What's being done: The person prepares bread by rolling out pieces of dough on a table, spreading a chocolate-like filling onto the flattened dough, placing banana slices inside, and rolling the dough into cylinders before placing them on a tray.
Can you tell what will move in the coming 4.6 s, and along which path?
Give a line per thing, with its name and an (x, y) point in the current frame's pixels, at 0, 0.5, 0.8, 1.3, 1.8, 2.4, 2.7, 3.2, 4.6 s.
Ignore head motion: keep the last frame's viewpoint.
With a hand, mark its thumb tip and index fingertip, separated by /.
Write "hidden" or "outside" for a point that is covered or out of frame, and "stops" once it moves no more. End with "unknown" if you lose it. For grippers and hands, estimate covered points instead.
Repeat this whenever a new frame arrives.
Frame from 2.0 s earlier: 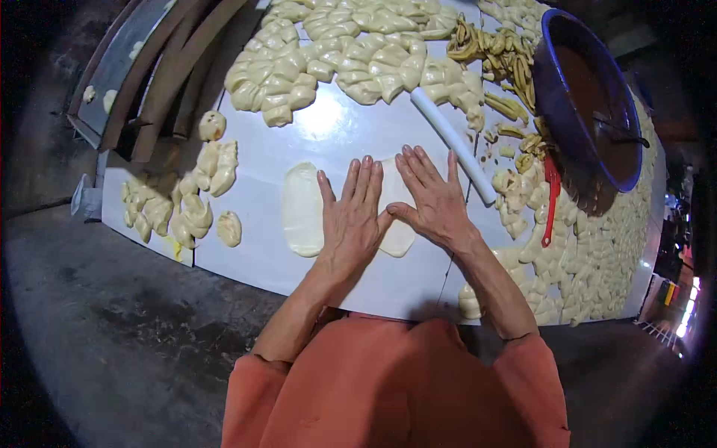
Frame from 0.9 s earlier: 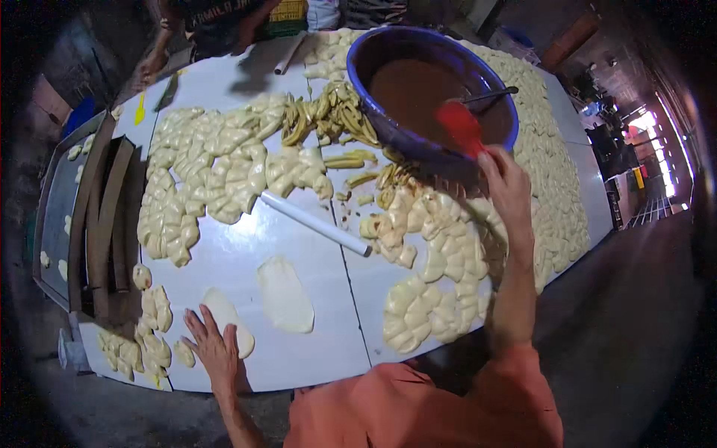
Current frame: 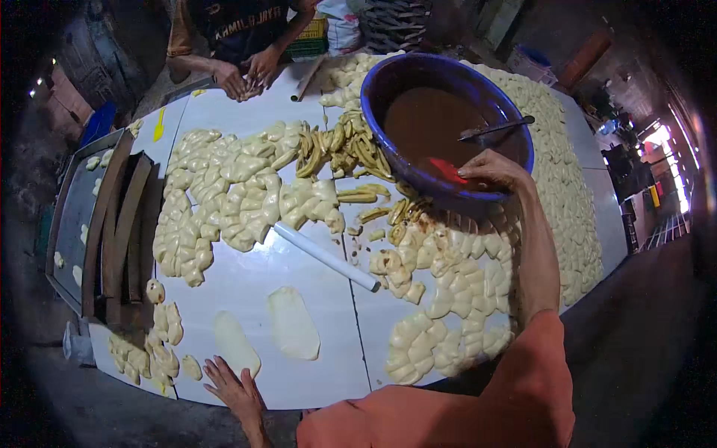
red spatula: (457, 176) (451, 182) (363, 294) (307, 326) (313, 334) (328, 316) (433, 178) (448, 172) (244, 350)
right hand: (458, 174)/(461, 178) (457, 182)/(459, 185) (383, 286)/(382, 278) (336, 321)/(331, 311) (345, 328)/(344, 320) (348, 311)/(349, 304) (442, 186)/(437, 185) (454, 174)/(458, 172) (280, 341)/(270, 333)

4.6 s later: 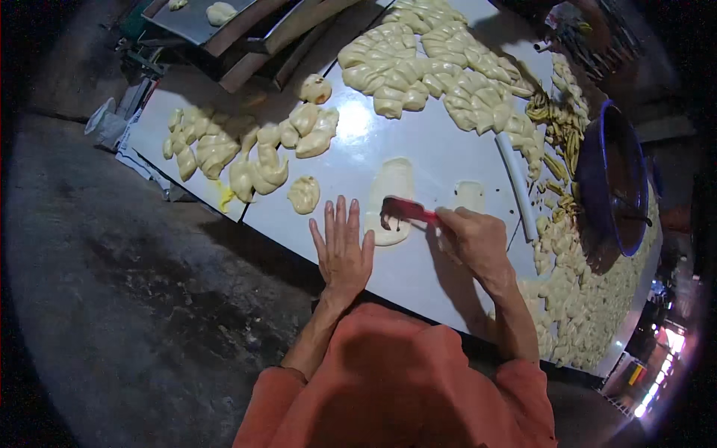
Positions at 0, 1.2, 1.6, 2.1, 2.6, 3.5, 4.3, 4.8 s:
red spatula: (423, 215) (459, 218) (625, 247) (615, 222) (609, 250) (575, 216) (559, 205) (556, 186)
left hand: (369, 234)/(351, 201) (365, 236)/(347, 202) (357, 233)/(342, 200) (354, 233)/(339, 200) (354, 235)/(338, 201) (394, 219)/(392, 196) (530, 170)/(533, 164) (532, 168)/(533, 157)
right hand: (442, 229)/(440, 214) (465, 231)/(454, 233) (616, 246)/(618, 245) (610, 236)/(612, 229) (608, 259)/(605, 258) (564, 216)/(573, 217) (544, 221)/(546, 220) (538, 198)/(539, 196)

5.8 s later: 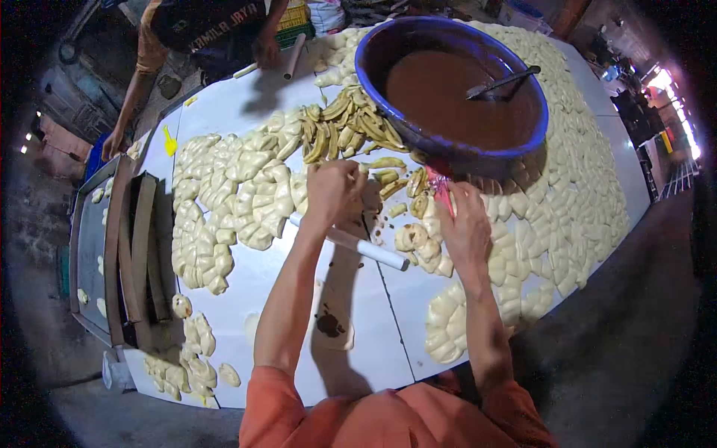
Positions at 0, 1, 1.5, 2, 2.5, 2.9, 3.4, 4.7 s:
red spatula: (445, 197) (444, 212) stops
flattened oval dough piece: (334, 316) (334, 316) (334, 316) (327, 312) (325, 310) (324, 308) (321, 303) (319, 299)
banana slice: (363, 168) (283, 352) (273, 359) stops
left hand: (363, 180)/(356, 181) (286, 356)/(279, 346) (298, 362)/(292, 348) (337, 343)/(332, 339) (314, 331)/(313, 320) (327, 337)/(322, 320) (321, 325)/(319, 320) (316, 320)/(312, 309)
right hand: (439, 204)/(449, 186) (343, 327)/(338, 315) (347, 325)/(341, 319) (362, 327)/(361, 318) (354, 313)/(347, 306) (350, 322)/(343, 312) (344, 312)/(344, 304) (348, 307)/(336, 293)

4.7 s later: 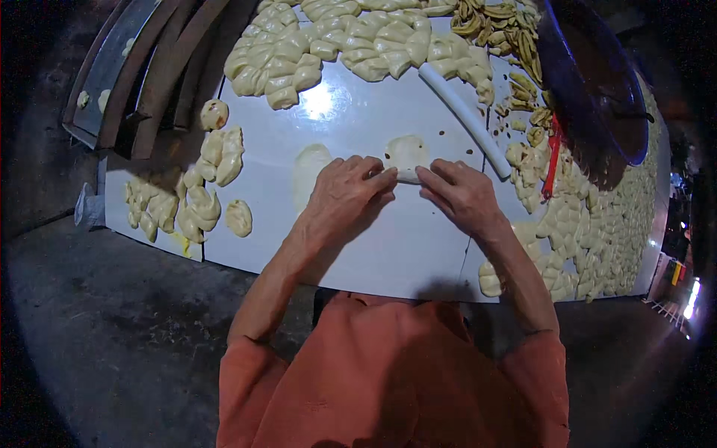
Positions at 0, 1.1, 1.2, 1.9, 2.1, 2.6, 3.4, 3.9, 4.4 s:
flattened oval dough piece: (407, 165) (408, 153) (406, 150) (409, 142) (404, 139) (402, 136) (378, 215) (402, 217) (402, 217)
flattened oval dough piece: (310, 181) (310, 181) (310, 181) (310, 181) (310, 181) (310, 181) (325, 189) (331, 190) (330, 183)
left hand: (386, 187)/(389, 173) (395, 176)/(400, 149) (390, 174)/(397, 144) (388, 154)/(391, 137) (382, 145)/(388, 129) (388, 146)/(389, 131) (343, 244)/(339, 231) (323, 244)/(320, 233) (302, 217)/(301, 207)
right hand: (426, 190)/(424, 167) (418, 171)/(418, 147) (417, 171)/(416, 144) (424, 157)/(422, 135) (423, 152)/(419, 128) (421, 147)/(420, 129) (393, 235)/(393, 216) (334, 217)/(327, 206) (349, 217)/(347, 208)

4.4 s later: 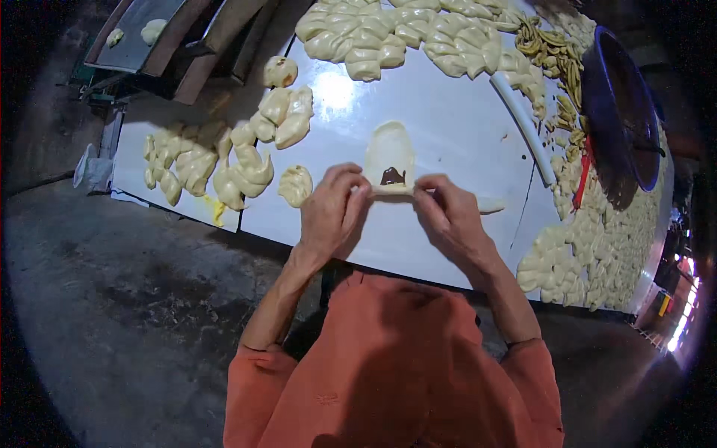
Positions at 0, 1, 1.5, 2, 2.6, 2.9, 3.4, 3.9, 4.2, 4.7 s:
flattened oval dough piece: (391, 166) (390, 162) (392, 156) (391, 152) (390, 155) (391, 150) (379, 158) (388, 145) (388, 142) (388, 137)
left hand: (367, 194)/(366, 184) (377, 191)/(375, 175) (366, 176)/(365, 164) (368, 172)/(367, 161) (391, 184)/(378, 127) (389, 178)/(374, 121) (380, 178)/(373, 128) (367, 159)/(368, 150) (367, 157)/(369, 142) (370, 148)/(373, 129)
right hand: (417, 201)/(415, 191) (409, 182)/(410, 169) (414, 173)/(414, 158) (413, 165)/(415, 161) (391, 182)/(402, 128) (397, 178)/(404, 127) (396, 177)/(393, 143) (412, 164)/(411, 149) (411, 161)/(409, 143) (412, 155)/(404, 131)

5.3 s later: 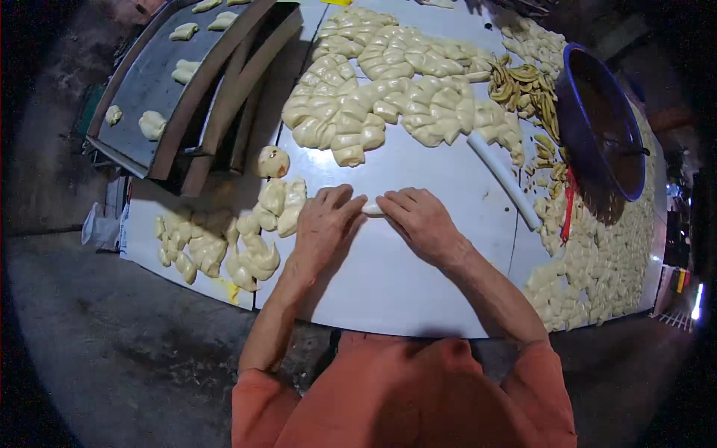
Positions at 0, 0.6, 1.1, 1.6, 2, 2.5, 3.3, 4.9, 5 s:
flattened oval dough piece: (473, 266) (473, 266) (479, 268) (480, 271) (332, 241) (110, 95) (130, 87) hidden hidden
flattened oval dough piece: (373, 208) (465, 252) (465, 253) (470, 252) (354, 205) (125, 80) (141, 76) hidden hidden
left hand: (362, 218)/(362, 200) (452, 264)/(451, 248) (446, 271)/(449, 250) (444, 268)/(443, 254) (315, 234)/(313, 210) (112, 96)/(120, 77) (133, 84)/(140, 71) (122, 236)/(117, 219) (147, 268)/(141, 252)
right hand: (388, 220)/(382, 202) (480, 261)/(475, 242) (483, 270)/(481, 246) (488, 260)/(482, 244) (390, 213)/(380, 189) (135, 90)/(144, 78) (141, 87)/(143, 80) (275, 216)/(270, 202) (316, 265)/(309, 250)

